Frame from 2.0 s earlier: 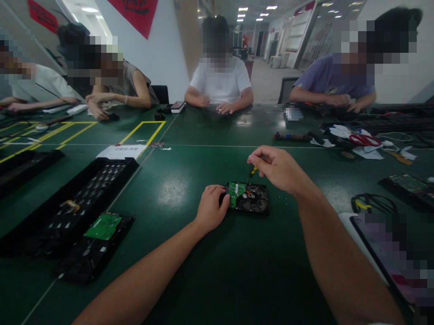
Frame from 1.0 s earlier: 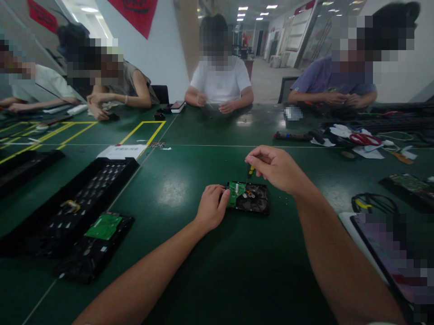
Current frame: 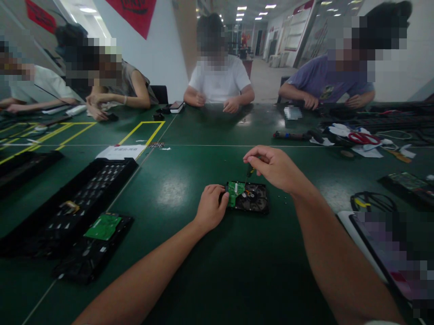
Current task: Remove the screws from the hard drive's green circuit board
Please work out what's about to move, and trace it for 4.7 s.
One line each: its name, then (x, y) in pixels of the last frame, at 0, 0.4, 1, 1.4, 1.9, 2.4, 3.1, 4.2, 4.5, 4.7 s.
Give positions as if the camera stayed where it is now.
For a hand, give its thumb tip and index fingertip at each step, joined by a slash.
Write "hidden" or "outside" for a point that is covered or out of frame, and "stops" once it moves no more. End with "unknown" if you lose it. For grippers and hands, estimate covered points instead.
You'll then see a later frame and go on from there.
right hand: (247, 158)/(245, 161) (243, 162)/(249, 165) (245, 155)/(247, 171) (247, 154)/(245, 168) (244, 160)/(246, 168) (246, 161)/(246, 170) (245, 159)/(249, 167) (243, 159)/(248, 163) (244, 156)/(239, 163) (246, 158)/(240, 158)

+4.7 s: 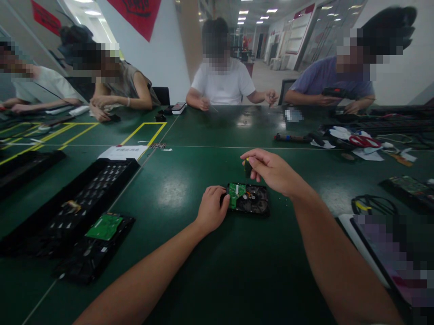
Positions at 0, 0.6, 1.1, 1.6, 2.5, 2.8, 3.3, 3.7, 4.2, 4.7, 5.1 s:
right hand: (247, 160)/(242, 160) (247, 158)/(246, 164) (243, 164)/(244, 163) (244, 164)/(244, 163) (242, 165)/(247, 163) (244, 165)/(250, 163) (249, 157)/(246, 162) (249, 158)/(250, 160) (246, 161)/(248, 162) (249, 156)/(242, 160) (243, 163)/(248, 164)

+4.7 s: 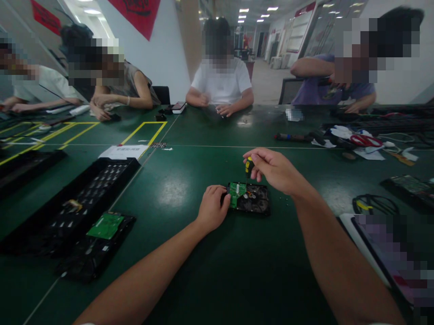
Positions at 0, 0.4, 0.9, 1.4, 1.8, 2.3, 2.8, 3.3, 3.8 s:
left hand: (228, 195)/(229, 193) (228, 195)/(229, 193) (228, 195)/(228, 182) (227, 200)/(237, 187) (238, 216)/(239, 188) (254, 220)/(237, 200) (253, 219)/(250, 205) (246, 173)/(250, 168) (262, 173)/(262, 168)
right hand: (250, 155)/(243, 159) (244, 162)/(249, 163) (248, 160)/(246, 165) (250, 161)/(248, 167) (249, 160)/(247, 168) (243, 160)/(242, 166) (241, 164)/(241, 170) (241, 174)/(247, 161) (278, 167)/(280, 173)

